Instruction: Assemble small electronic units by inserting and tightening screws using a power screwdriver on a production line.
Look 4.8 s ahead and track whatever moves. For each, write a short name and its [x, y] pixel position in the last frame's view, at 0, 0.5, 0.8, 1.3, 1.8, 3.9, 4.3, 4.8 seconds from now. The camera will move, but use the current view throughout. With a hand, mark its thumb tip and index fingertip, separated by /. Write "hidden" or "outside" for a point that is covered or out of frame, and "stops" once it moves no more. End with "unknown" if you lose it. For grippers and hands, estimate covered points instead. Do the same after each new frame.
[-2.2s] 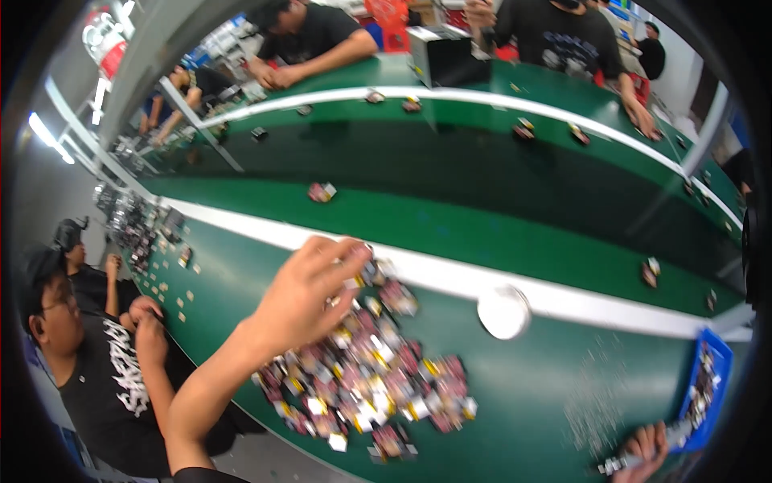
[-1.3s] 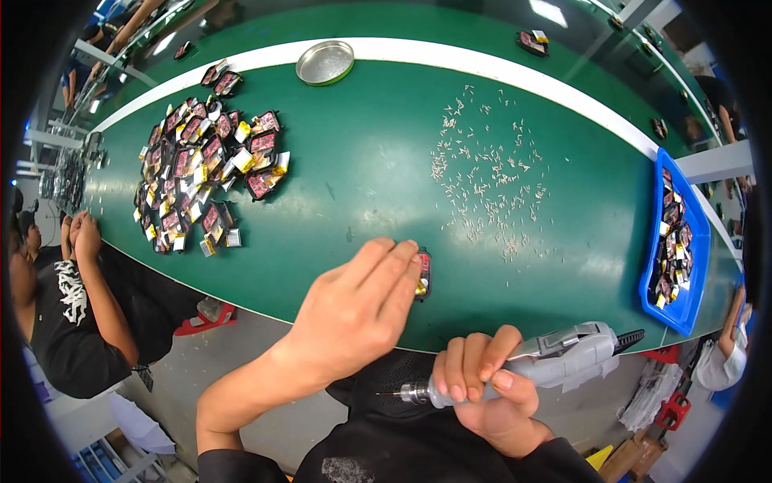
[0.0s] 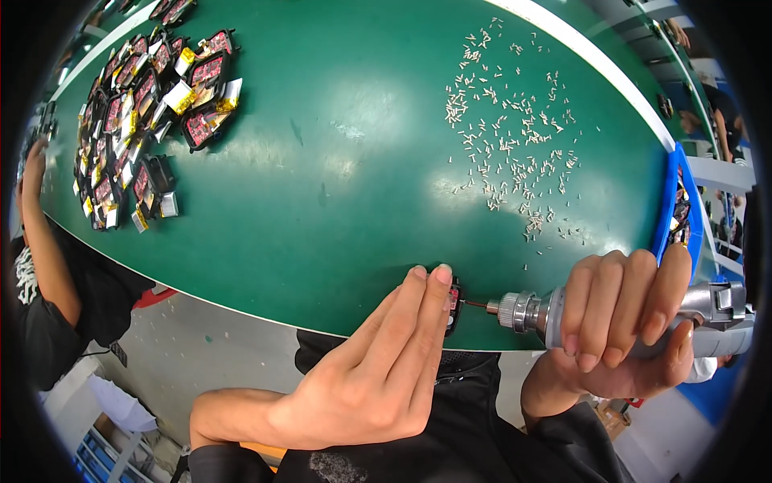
grey power screwdriver: [627, 318] [625, 308] [615, 304] [615, 293] [627, 339] hidden [622, 273] [618, 321]
black electronic unit with battery: hidden hidden hidden hidden hidden [105, 23] [157, 6] [418, 250]
left hand: [412, 322]/[424, 299] [418, 325]/[426, 303] [415, 325]/[427, 302] [419, 323]/[426, 302] [421, 322]/[428, 298] [105, 27]/[107, 20] [176, 7]/outside [404, 290]/[430, 213]
right hand: [687, 333]/[657, 319] [679, 326]/[648, 313] [688, 303]/[654, 299] [688, 287]/[655, 284] [639, 383]/[616, 354] unknown

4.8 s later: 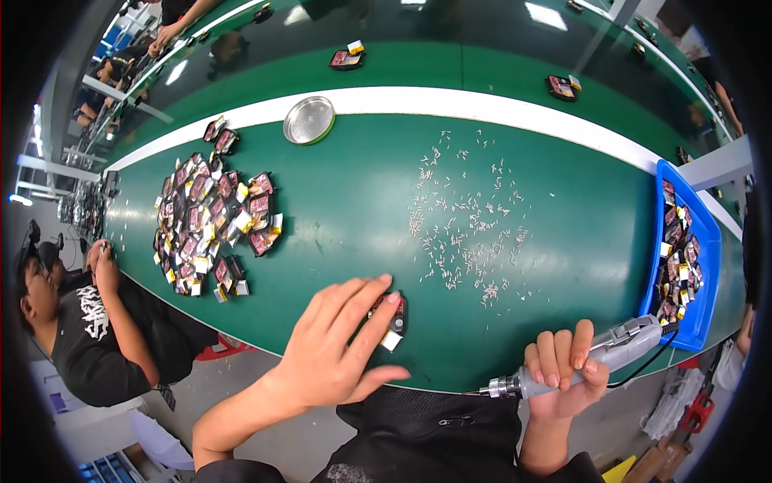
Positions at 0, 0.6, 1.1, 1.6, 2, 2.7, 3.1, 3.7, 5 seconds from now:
grey power screwdriver: [581, 360] [581, 363] [580, 369] [548, 401] [544, 406] [575, 379] [572, 376] [539, 389] [529, 373]
black electronic unit with battery: [392, 319] [385, 317] [385, 317] [385, 317] [385, 317] [389, 319] [396, 323] [424, 347] [431, 367]
left hand: [390, 346]/[394, 296] [387, 278]/[410, 254] [389, 369]/[389, 366] [405, 408]/[414, 407] [416, 410]/[418, 406] [358, 341]/[386, 316] [374, 338]/[397, 316] [398, 352]/[416, 333] [398, 381]/[413, 358]
right hand: [590, 362]/[580, 362] [589, 363]/[580, 365] [600, 369]/[588, 369] [604, 403]/[600, 393] [595, 408]/[590, 400] [620, 372]/[609, 373] [603, 366]/[594, 370] [550, 388]/[538, 388] [576, 372]/[557, 368]

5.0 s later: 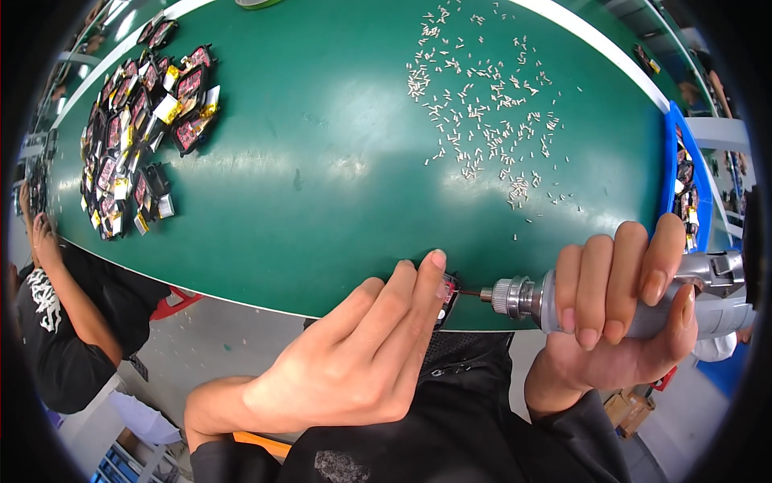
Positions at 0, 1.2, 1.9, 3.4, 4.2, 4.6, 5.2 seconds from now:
grey power screwdriver: [621, 299] [661, 312] [617, 277] [627, 280] [624, 291] [642, 348] [627, 350]
black electronic unit with battery: [444, 298] [158, 151] hidden hidden hidden hidden hidden
left hand: [394, 321]/[415, 286] [169, 185]/[147, 143] [160, 14]/[148, 8] [406, 35]/[419, 21] [336, 227]/[337, 207] [407, 344]/[408, 348] [423, 354]/[434, 355]
right hand: [693, 293]/[657, 291] [670, 317]/[653, 309] [630, 263]/[613, 266] [624, 279]/[612, 277] [639, 282]/[626, 285] [695, 340]/[679, 333] [689, 338]/[679, 337]

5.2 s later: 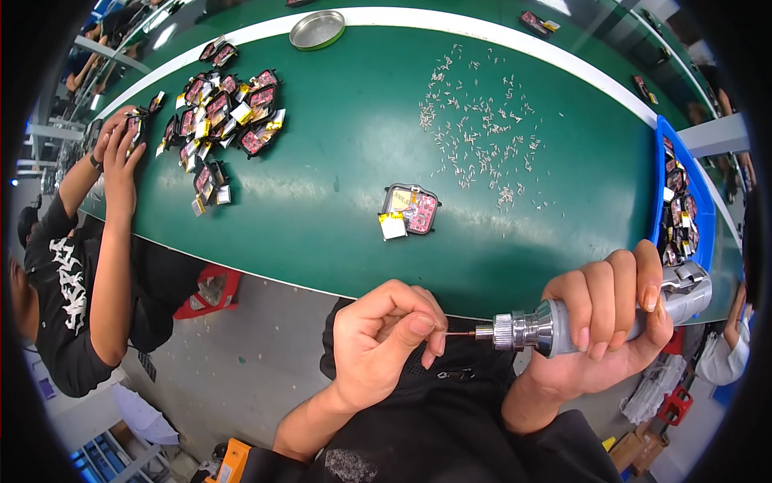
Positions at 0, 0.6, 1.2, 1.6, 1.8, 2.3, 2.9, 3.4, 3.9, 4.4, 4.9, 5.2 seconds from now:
grey power screwdriver: [603, 316] [599, 307] [596, 303] [602, 306] [602, 305] [598, 304] [603, 310] [604, 291] [579, 268] [590, 270] [554, 302] [493, 344]
black electronic unit with battery: hidden hidden hidden hidden hidden hidden [241, 9] [241, 9] [224, 19] [234, 12] [358, 261] [377, 268]
left hand: [423, 316]/[434, 325] [430, 319]/[439, 328] [455, 314]/[448, 320] [438, 296]/[440, 315] [440, 298]/[442, 318] [442, 300]/[443, 317] [459, 311]/[453, 319] [348, 275]/[341, 213] [232, 31]/[215, 25] [230, 46]/[233, 22] [355, 286]/[365, 251] [371, 289]/[377, 260]
right hand: [665, 299]/[654, 298] [658, 288]/[646, 287] [644, 280]/[631, 284] [661, 287]/[651, 286] [658, 287]/[646, 284] [656, 290]/[644, 286] [661, 300]/[650, 293] [644, 266]/[630, 271] [599, 252]/[585, 258] [602, 253]/[586, 257] [576, 290]/[563, 292] [458, 350]/[449, 336]

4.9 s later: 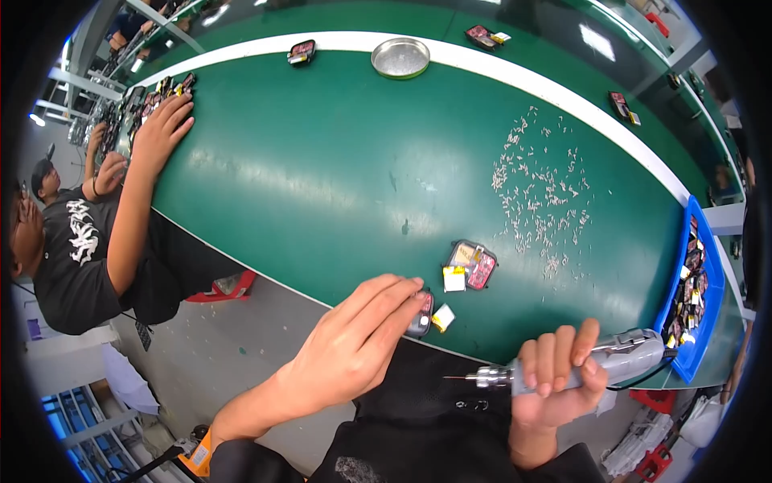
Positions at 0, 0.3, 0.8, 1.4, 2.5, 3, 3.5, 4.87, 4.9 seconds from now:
grey power screwdriver: [573, 366] [519, 396] [529, 402] [551, 327] [650, 367] [622, 359] [626, 358] [604, 393] [604, 394]
black electronic unit with battery: [422, 314] [440, 321] [439, 328] [437, 322] [346, 258] [230, 139] stops
left hand: [399, 324]/[418, 297] [414, 330]/[428, 306] [411, 347]/[427, 319] [411, 347]/[425, 325] [323, 285]/[330, 244] [486, 130]/[501, 113] [485, 120]/[499, 111] [467, 389]/[468, 386] [467, 389]/[468, 387]
right hand: [594, 359]/[582, 358] [488, 397]/[482, 384] [524, 413]/[511, 406] [598, 322]/[581, 324] [638, 389]/[625, 378] [634, 347]/[624, 350] [633, 349]/[620, 354] [650, 391]/[640, 383] [651, 392]/[641, 384]

